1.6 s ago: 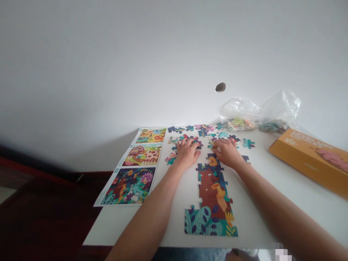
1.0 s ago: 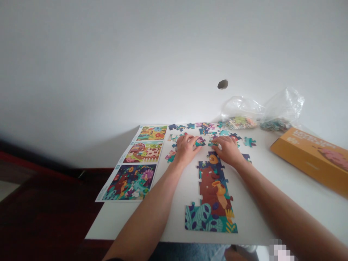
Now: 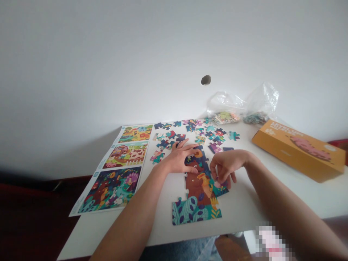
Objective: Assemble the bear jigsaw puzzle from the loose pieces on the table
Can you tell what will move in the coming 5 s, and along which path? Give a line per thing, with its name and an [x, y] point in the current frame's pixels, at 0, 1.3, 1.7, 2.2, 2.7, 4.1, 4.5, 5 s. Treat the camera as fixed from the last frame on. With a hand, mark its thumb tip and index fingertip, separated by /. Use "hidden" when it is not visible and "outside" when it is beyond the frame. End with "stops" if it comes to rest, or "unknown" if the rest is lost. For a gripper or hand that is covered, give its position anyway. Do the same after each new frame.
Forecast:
teal and purple puzzle piece with pink figure: [220, 187] [226, 185] [231, 189] [226, 200] [227, 201] [227, 206] stops
left hand: [196, 173]/[201, 153] [215, 239]/[223, 218] [211, 227]/[220, 211] [212, 226]/[218, 211] [212, 226]/[219, 210] [179, 148]/[183, 143] [173, 151]/[184, 145] [171, 150]/[172, 145]
right hand: [221, 189]/[217, 182] [232, 199]/[225, 184] [232, 201]/[228, 183] [228, 217]/[223, 202] [227, 217]/[222, 203] [212, 140]/[207, 138] [210, 142]/[206, 139] [213, 143]/[206, 138]

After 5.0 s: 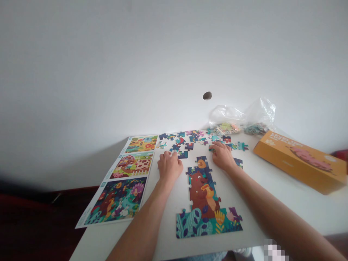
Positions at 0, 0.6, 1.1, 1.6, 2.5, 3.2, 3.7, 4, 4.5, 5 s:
left hand: [176, 160]/[177, 155] [183, 161]/[179, 156] [173, 159]/[168, 154] [172, 158]/[173, 155] [171, 162]/[178, 155] [171, 163]/[179, 155] [173, 161]/[179, 155] [182, 159]/[182, 152] [184, 161]/[187, 156] [184, 161]/[185, 156]
right hand: [216, 153]/[209, 148] [206, 153]/[204, 150] [212, 155]/[203, 151] [215, 155]/[205, 150] [214, 153]/[209, 146] [226, 148]/[229, 142] [226, 148]/[223, 144] [218, 149]/[218, 144] [216, 149]/[215, 146] [215, 150]/[214, 148]

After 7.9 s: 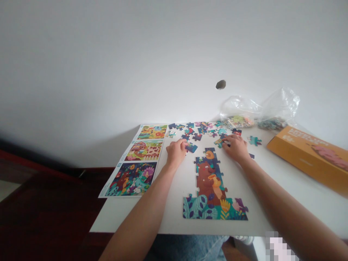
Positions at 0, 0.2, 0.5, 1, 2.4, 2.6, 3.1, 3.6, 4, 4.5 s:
left hand: [183, 145]/[187, 142] [181, 150]/[186, 142] [180, 149]/[185, 142] [193, 150]/[194, 143] [190, 149]/[192, 144] [189, 146]/[189, 141] [187, 146]/[185, 140] [187, 146]/[186, 140] [187, 146]/[187, 140] [188, 146]/[188, 142]
right hand: [224, 143]/[222, 141] [225, 143]/[222, 141] [226, 142]/[223, 140] [217, 143]/[216, 137] [220, 143]/[219, 139] [218, 144]/[217, 138] [219, 146]/[229, 139] [215, 146]/[223, 140] [206, 151]/[203, 143] [205, 154]/[202, 145]

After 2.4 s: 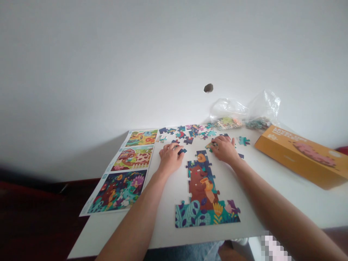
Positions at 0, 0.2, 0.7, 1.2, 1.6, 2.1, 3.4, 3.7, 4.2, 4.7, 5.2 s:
puzzle piece with red patch and teal leaf: [181, 135] [181, 135] [181, 135] [181, 135] [181, 135] [181, 135] [181, 135] [181, 135] [185, 138] [191, 144] [188, 143]
left hand: [182, 153]/[184, 148] [180, 150]/[180, 145] [178, 150]/[177, 144] [178, 151]/[177, 144] [178, 150]/[178, 144] [180, 150]/[180, 146] [184, 153]/[185, 145] [184, 153]/[185, 146] [183, 152]/[183, 145] [180, 151]/[180, 145] [183, 150]/[182, 143]
right hand: [211, 145]/[211, 142] [209, 146]/[208, 141] [210, 148]/[219, 141] [207, 148]/[214, 142] [197, 155]/[195, 146] [196, 158]/[194, 149] [204, 139]/[200, 137] [193, 141]/[188, 139] [190, 145]/[186, 141] [191, 146]/[189, 142] [190, 141]/[185, 136]

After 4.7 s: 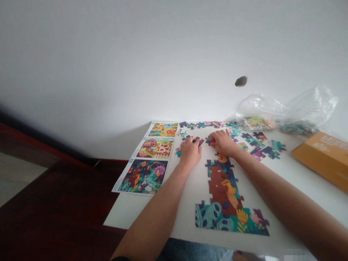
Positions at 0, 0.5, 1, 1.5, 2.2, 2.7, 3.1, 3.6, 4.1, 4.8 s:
puzzle piece with red patch and teal leaf: [211, 141] [209, 140] [207, 165] [203, 183] [204, 190] [202, 195] stops
left hand: [199, 147]/[200, 141] [203, 146]/[203, 139] [213, 156]/[214, 151] [211, 152]/[216, 154] [213, 155]/[216, 158] stops
right hand: [211, 143]/[209, 139] [211, 138]/[206, 132] [212, 164]/[214, 157] [206, 176]/[205, 177] [204, 179]/[208, 182] [202, 182]/[207, 185] [203, 192]/[202, 181] [204, 199]/[199, 180] stops

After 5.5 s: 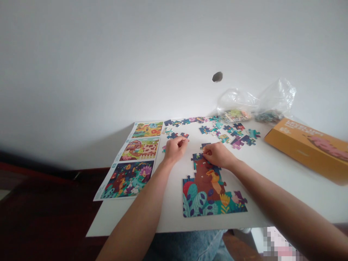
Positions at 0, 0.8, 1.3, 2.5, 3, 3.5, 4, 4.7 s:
navy puzzle piece with red spotted mushroom: [239, 126] [239, 126] [239, 126] [222, 126] [196, 152] [197, 146] [193, 158] [188, 167]
left hand: [188, 142]/[189, 144] [195, 149]/[196, 153] [189, 146]/[188, 139] [195, 144]/[195, 137] [194, 143]/[196, 142] [195, 145]/[195, 140] [193, 144]/[197, 147] [192, 143]/[195, 148]
right hand: [207, 153]/[205, 156] [208, 154]/[206, 156] [211, 146]/[209, 147] [223, 127]/[222, 133] [198, 151]/[202, 155] [199, 146]/[200, 149] [196, 156]/[191, 155] [189, 164]/[185, 163]

